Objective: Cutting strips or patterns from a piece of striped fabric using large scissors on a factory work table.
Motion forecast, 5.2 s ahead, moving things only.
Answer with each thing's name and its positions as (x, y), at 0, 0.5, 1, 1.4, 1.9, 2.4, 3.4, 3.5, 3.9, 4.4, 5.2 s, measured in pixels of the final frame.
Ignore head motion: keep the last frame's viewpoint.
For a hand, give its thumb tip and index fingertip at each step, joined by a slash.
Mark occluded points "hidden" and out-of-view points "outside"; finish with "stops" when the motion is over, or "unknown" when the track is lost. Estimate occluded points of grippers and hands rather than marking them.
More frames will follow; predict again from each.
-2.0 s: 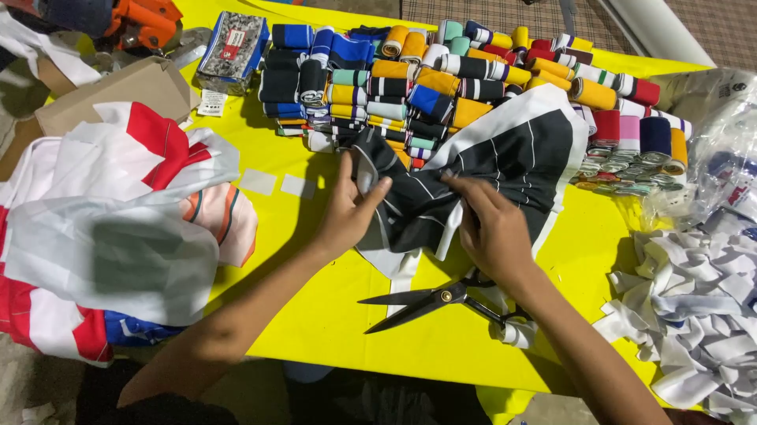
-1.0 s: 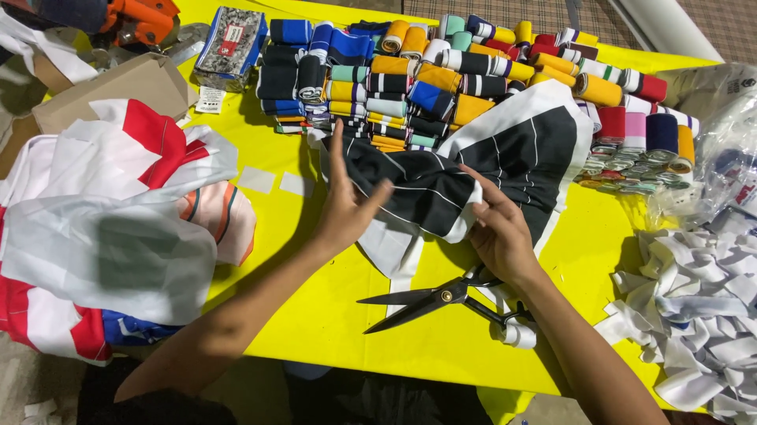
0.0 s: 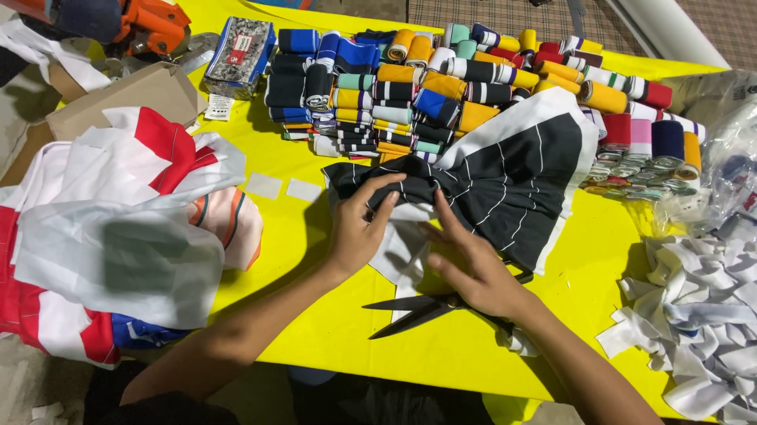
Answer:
large black tailor's scissors: (447, 302) (447, 304) (452, 228) (424, 222) (424, 223) (444, 224) (458, 246) (460, 241) (459, 229) (457, 254) (445, 245)
left hand: (394, 197)/(406, 178) (405, 209)/(401, 161) (405, 240)/(424, 196) (405, 213)/(423, 191) (418, 237)/(428, 194) (431, 328)/(442, 233) (389, 202)/(371, 140) (397, 207)/(387, 151) (401, 213)/(391, 155) (382, 196)/(366, 145) (382, 180)/(360, 127)
right hand: (432, 260)/(437, 192) (440, 323)/(441, 288) (451, 249)/(467, 239) (435, 265)/(455, 244) (431, 292)/(450, 250) (421, 299)/(436, 262) (491, 309)/(460, 304) (496, 297)/(458, 298) (488, 260)/(475, 277) (500, 294)/(494, 307) (484, 306)/(479, 308)

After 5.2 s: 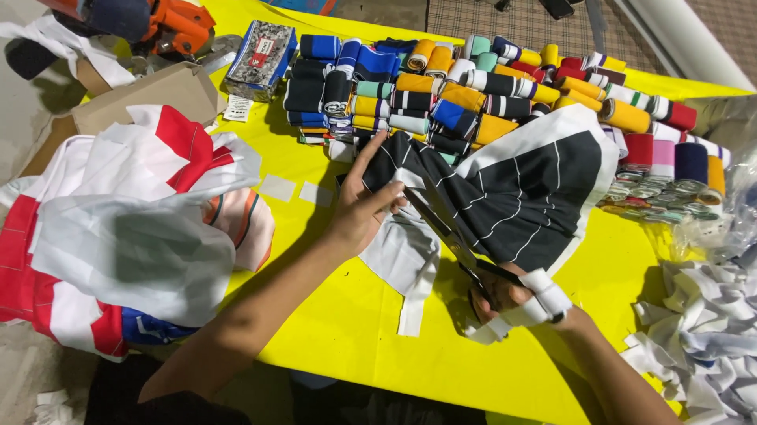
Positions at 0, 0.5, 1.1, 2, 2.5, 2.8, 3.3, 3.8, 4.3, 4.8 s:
left hand: (401, 184)/(380, 130) (406, 194)/(390, 130) (402, 189)/(383, 131) (425, 216)/(399, 137) (420, 213)/(398, 137) (411, 202)/(392, 142) (413, 207)/(395, 147) (421, 220)/(401, 151) (420, 223)/(403, 149) (423, 223)/(404, 144)
right hand: (499, 317)/(493, 319) (490, 319)/(484, 323) (485, 316)/(473, 324) (472, 301)/(482, 318) (469, 299)/(481, 317) (470, 291)/(480, 308) (471, 298)/(484, 316) (475, 313)/(478, 320) (481, 314)/(478, 320) (470, 313)/(479, 323)

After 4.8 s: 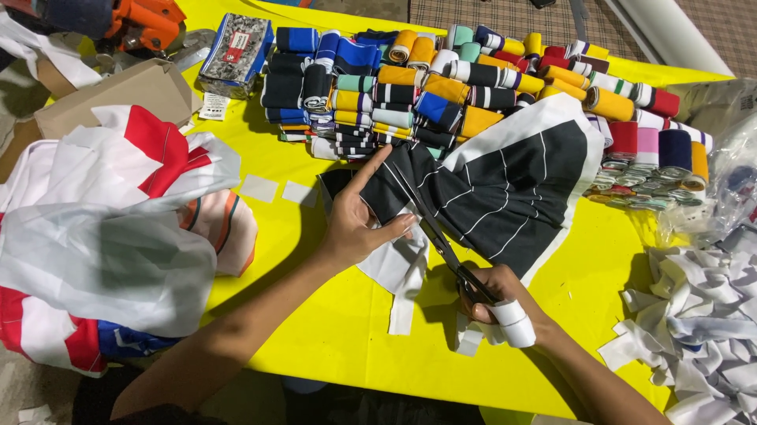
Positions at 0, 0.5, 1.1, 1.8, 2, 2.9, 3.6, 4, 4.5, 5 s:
left hand: (412, 218)/(390, 138) (413, 221)/(390, 140) (416, 227)/(388, 143) (419, 229)/(390, 147) (420, 230)/(389, 146) (423, 230)/(389, 144) (423, 231)/(382, 143) (423, 232)/(383, 142) (405, 204)/(378, 146) (413, 219)/(389, 146)

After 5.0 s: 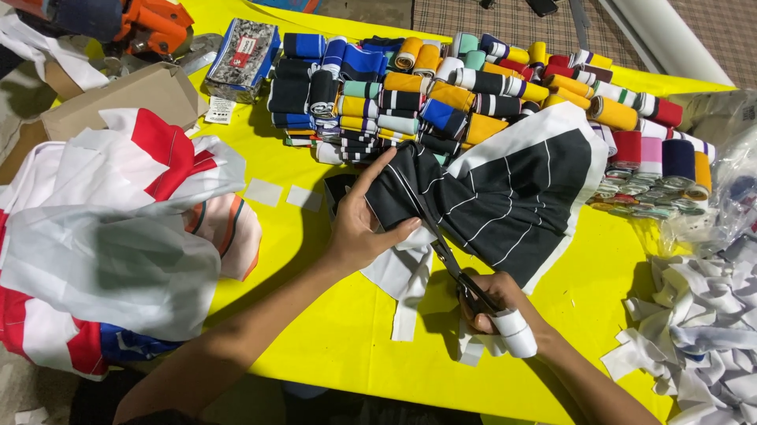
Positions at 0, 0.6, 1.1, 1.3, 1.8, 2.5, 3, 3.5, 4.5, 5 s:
left hand: (418, 224)/(395, 151) (421, 231)/(391, 148) (421, 228)/(391, 148) (422, 230)/(389, 148) (422, 234)/(388, 148) (414, 227)/(386, 154) (419, 231)/(384, 153) (419, 231)/(382, 152) (424, 240)/(380, 154) (424, 241)/(379, 155)
right hand: (474, 318)/(469, 321) (473, 323)/(466, 325) (464, 313)/(467, 321) (471, 315)/(469, 319) (460, 310)/(468, 318) (474, 318)/(469, 320) (470, 315)/(465, 320) (466, 313)/(459, 320) (464, 312)/(461, 318) (461, 307)/(459, 315)

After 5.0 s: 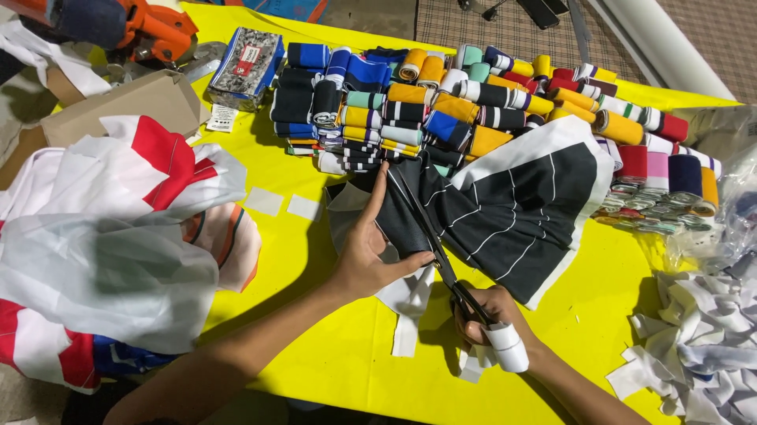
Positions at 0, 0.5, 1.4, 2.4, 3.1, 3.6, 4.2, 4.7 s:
left hand: (428, 256)/(383, 167) (412, 222)/(384, 159) (420, 237)/(387, 155) (426, 246)/(387, 153) (412, 221)/(395, 159) (415, 227)/(396, 160) (416, 230)/(395, 157) (417, 234)/(395, 156)
right hand: (465, 324)/(462, 331) (467, 324)/(464, 333) (461, 325)/(458, 330) (468, 326)/(462, 329) (458, 318)/(463, 332) (471, 328)/(463, 332) (471, 329)/(460, 334) (479, 332)/(463, 334)

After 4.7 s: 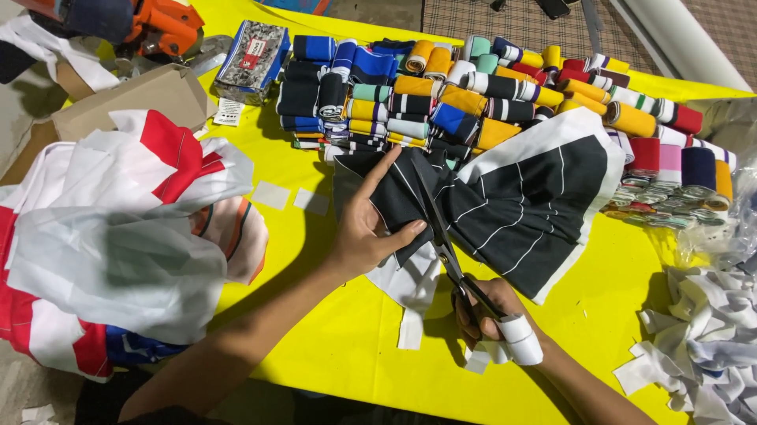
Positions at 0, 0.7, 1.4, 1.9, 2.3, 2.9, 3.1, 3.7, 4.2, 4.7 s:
left hand: (422, 228)/(400, 149) (423, 229)/(398, 148) (426, 234)/(395, 147) (413, 211)/(401, 153) (419, 221)/(402, 150) (420, 223)/(398, 148) (423, 228)/(400, 146) (422, 231)/(397, 145) (411, 205)/(397, 151) (420, 224)/(399, 148)
right hand: (484, 326)/(468, 328) (473, 321)/(465, 327) (474, 320)/(464, 324) (465, 317)/(467, 327) (472, 324)/(465, 327) (466, 322)/(468, 327) (470, 319)/(469, 328) (467, 318)/(464, 325) (464, 316)/(467, 326) (471, 323)/(466, 327)

